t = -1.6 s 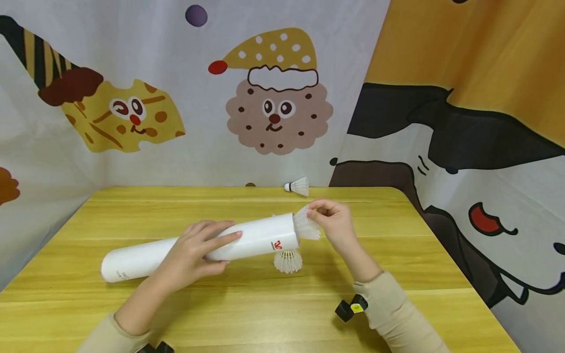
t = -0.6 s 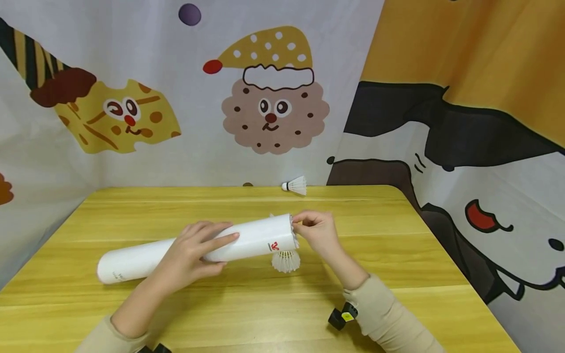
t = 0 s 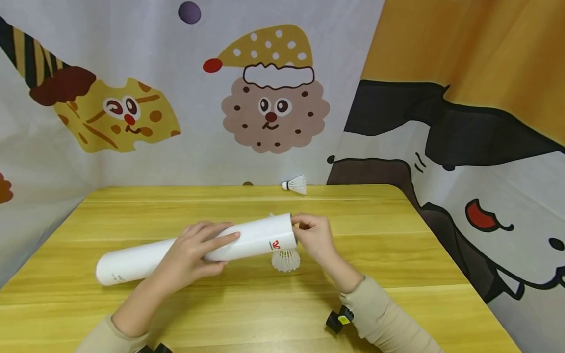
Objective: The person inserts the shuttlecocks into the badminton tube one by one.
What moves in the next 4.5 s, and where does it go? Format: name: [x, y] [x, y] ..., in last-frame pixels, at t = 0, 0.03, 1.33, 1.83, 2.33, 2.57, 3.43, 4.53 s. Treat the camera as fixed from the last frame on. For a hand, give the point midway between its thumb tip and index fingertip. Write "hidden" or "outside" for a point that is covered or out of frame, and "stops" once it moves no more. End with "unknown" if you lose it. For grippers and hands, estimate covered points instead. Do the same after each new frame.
white shuttlecock: [296, 184] [296, 184] [296, 184] [296, 184] [295, 184] [295, 185] [299, 189] [317, 195]
right hand: [289, 226] [290, 226] [307, 194] [307, 192] [304, 189] [303, 190] [309, 192] [332, 202]

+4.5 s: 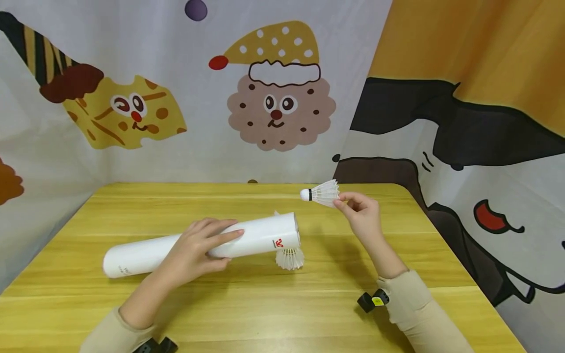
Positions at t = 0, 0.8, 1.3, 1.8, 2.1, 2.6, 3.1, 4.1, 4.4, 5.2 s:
white badminton tube: [202, 246] [202, 246] [201, 246] [202, 247] [202, 247] [202, 248] [202, 247] [193, 241] [186, 238] [175, 235]
white shuttlecock: [322, 194] [313, 215] [304, 224] [300, 226] [300, 226] hidden hidden hidden hidden hidden
left hand: [238, 245] [237, 246] [238, 246] [238, 246] [238, 247] [238, 248] [237, 248] [227, 238] [221, 234] [212, 229]
right hand: [337, 201] [332, 225] [319, 236] [306, 242] [304, 240] [297, 237] [295, 236] [310, 226] [309, 229] [304, 247]

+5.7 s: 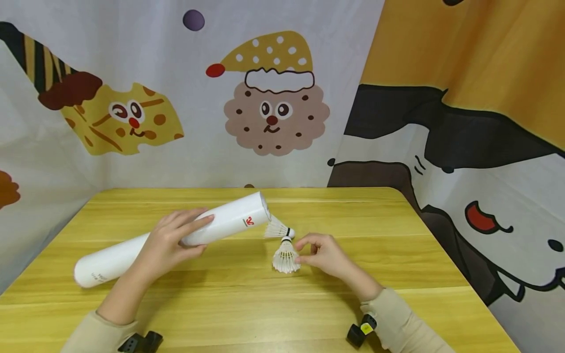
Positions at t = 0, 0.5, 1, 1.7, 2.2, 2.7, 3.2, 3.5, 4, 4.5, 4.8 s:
white badminton tube: [173, 240] [173, 240] [174, 241] [175, 242] [177, 243] [178, 244] [179, 244] stops
white shuttlecock: [286, 256] [287, 256] [295, 256] [301, 230] [292, 214] [280, 213] [278, 217] [279, 219] [277, 220] hidden hidden
left hand: [211, 233] [212, 233] [212, 234] [213, 234] [215, 236] [216, 236] [217, 238] stops
right hand: [295, 256] [298, 254] [304, 245] [315, 220] [309, 208] [290, 207] [284, 210] [281, 212] [276, 215] [275, 218] [277, 210]

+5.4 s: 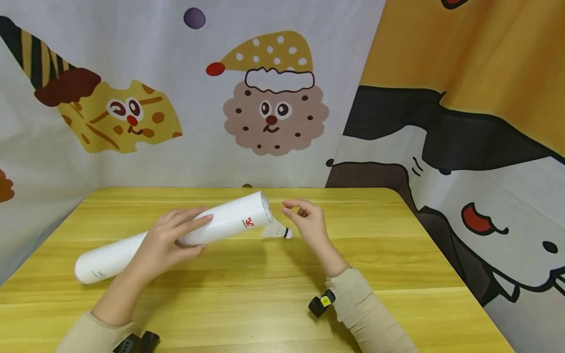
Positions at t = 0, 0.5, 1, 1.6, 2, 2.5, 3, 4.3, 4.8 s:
white shuttlecock: [276, 229] [276, 229] [276, 229] [274, 230] [280, 231] [289, 234] [291, 221] [276, 198] [277, 198]
right hand: [285, 207] [283, 214] [276, 217] [270, 223] [278, 221] [288, 223] [299, 212] [299, 200] [296, 202]

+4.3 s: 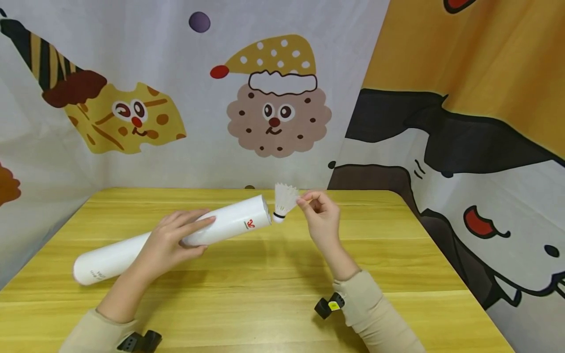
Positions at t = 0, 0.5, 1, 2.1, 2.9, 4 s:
white badminton tube: [172, 240] [174, 241] [174, 241] [178, 243] [184, 245] [175, 241]
white shuttlecock: [284, 201] [281, 203] [273, 203] [274, 212] hidden hidden
left hand: [211, 233] [213, 234] [213, 235] [217, 237] [222, 242] [213, 235]
right hand: [302, 202] [298, 204] [285, 213] [276, 223] [274, 227] [281, 223]

